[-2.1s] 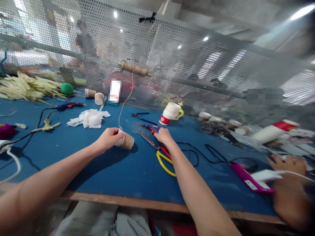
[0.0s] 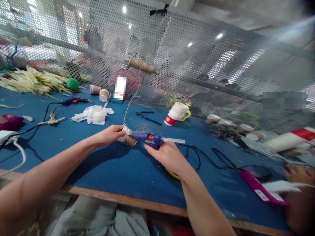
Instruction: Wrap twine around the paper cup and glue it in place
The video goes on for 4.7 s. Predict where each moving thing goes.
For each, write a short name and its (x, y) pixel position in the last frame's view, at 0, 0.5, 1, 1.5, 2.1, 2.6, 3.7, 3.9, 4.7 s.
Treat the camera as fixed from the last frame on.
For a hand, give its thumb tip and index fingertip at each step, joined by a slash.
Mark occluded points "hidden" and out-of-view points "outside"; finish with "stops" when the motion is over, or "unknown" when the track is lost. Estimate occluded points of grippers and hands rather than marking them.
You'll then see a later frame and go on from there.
blue hot glue gun: (149, 139) (149, 138) (152, 135) (153, 134) (151, 138) (151, 137) (148, 141) (151, 138) (153, 132)
right hand: (147, 145)/(150, 149) (148, 144)/(150, 149) (149, 141)/(149, 145) (149, 141)/(158, 150) (149, 145)/(151, 151) (149, 143)/(152, 148) (148, 146)/(149, 150) (149, 144)/(151, 149) (148, 139)/(154, 147)

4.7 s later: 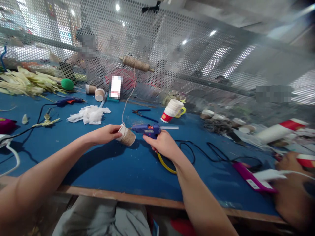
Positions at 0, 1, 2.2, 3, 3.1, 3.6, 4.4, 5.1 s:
twine-wrapped paper cup: (127, 136) (126, 137) (132, 140) (134, 139) (134, 139) (136, 138) (128, 129) (127, 128)
blue hot glue gun: (149, 130) (146, 122) hidden hidden hidden hidden (151, 123) (151, 123)
left hand: (123, 135)/(125, 136) (123, 135)/(126, 137) (128, 137)/(127, 139) (129, 138)/(129, 140) (129, 138)/(129, 140) (130, 138)/(130, 141) (125, 126)/(126, 126) (126, 125)/(128, 126)
right hand: (144, 137)/(150, 144) (142, 117)/(143, 123) (139, 120)/(141, 123) (139, 121)/(140, 124) (138, 121)/(140, 124) (137, 123)/(138, 126) (135, 123)/(134, 122) (131, 137)/(130, 121)

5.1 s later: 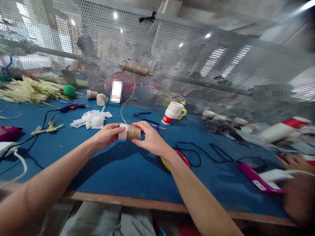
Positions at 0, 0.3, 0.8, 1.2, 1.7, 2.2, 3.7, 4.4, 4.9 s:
twine-wrapped paper cup: (129, 132) (127, 140) stops
blue hot glue gun: (154, 127) (154, 127) (154, 127) (156, 125) (159, 123) (148, 135) (147, 140) stops
left hand: (128, 129)/(130, 130) (129, 128)/(130, 135) (129, 132)/(129, 137) stops
right hand: (134, 140)/(132, 125) (132, 147)/(129, 134) (141, 129)/(141, 127) unknown

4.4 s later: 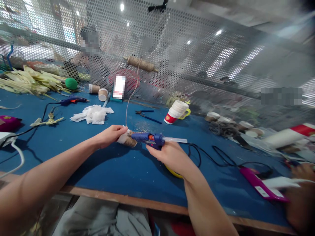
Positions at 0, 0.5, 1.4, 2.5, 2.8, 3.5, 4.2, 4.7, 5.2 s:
blue hot glue gun: (150, 139) (149, 141) (152, 137) (153, 138) (151, 139) (153, 135) (157, 126) (156, 124) (159, 127)
left hand: (130, 128)/(132, 135) (131, 128)/(131, 136) (131, 130)/(131, 138) (132, 131)/(132, 138) (132, 130)/(132, 138) (131, 131)/(131, 138) (131, 133)/(131, 139) (131, 133)/(126, 140) (132, 133)/(128, 140)
right hand: (150, 145)/(157, 153) (149, 146)/(155, 153) (151, 143)/(156, 150) (153, 145)/(157, 152) (152, 146)/(157, 153) (151, 143)/(157, 150) (153, 133)/(155, 134) (155, 125)/(158, 129) (130, 121)/(130, 124)

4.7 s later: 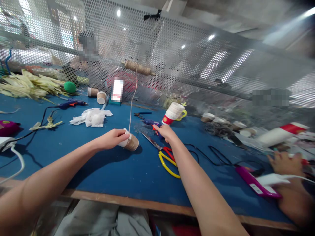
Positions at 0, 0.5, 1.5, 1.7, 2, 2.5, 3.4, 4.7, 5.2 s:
twine-wrapped paper cup: (129, 142) (130, 142) (136, 146) (136, 146) (136, 146) (137, 146) (135, 146) (130, 146) (133, 144)
strand of jute twine: (132, 102) (132, 100) (141, 104) (142, 103) (143, 104) (142, 104) (139, 103) (136, 103) (134, 102)
left hand: (130, 135)/(126, 142) (131, 135)/(127, 142) (134, 137)/(132, 145) (135, 137)/(134, 145) (135, 138)/(134, 145) (135, 139)/(133, 147) (133, 136)/(133, 144) (134, 139)/(132, 141) (135, 142)/(134, 144)
right hand: (153, 126)/(156, 131) (129, 124)/(129, 126) (139, 128)/(139, 130) (139, 128)/(140, 130) (141, 127)/(142, 129) (139, 129)/(140, 131) (136, 132)/(137, 136) (133, 133)/(134, 136) (135, 105)/(134, 113)

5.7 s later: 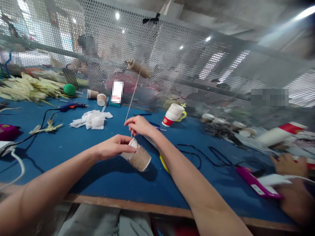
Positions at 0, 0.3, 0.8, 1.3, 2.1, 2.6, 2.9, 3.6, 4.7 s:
twine-wrapped paper cup: (137, 155) (138, 167) (138, 141) (131, 145) stops
blue hot glue gun: (155, 127) (155, 127) (155, 127) (158, 127) (163, 128) (154, 138) stops
strand of jute twine: (131, 103) (132, 106) (139, 110) (134, 108) stops
left hand: (137, 151)/(139, 151) (137, 160)/(140, 160) (135, 142)/(137, 141) (132, 137)/(129, 141) (131, 141)/(132, 142) (130, 141)/(132, 141) (130, 141)/(132, 141) (129, 142)/(132, 141) (129, 143)/(133, 144)
right hand: (131, 126)/(125, 128) (130, 151)/(127, 153) (142, 132)/(140, 134) (147, 130)/(146, 128) (155, 134)/(155, 135) (149, 145)/(153, 152) (149, 147)/(153, 154) (150, 148)/(156, 156) (152, 147)/(158, 154)

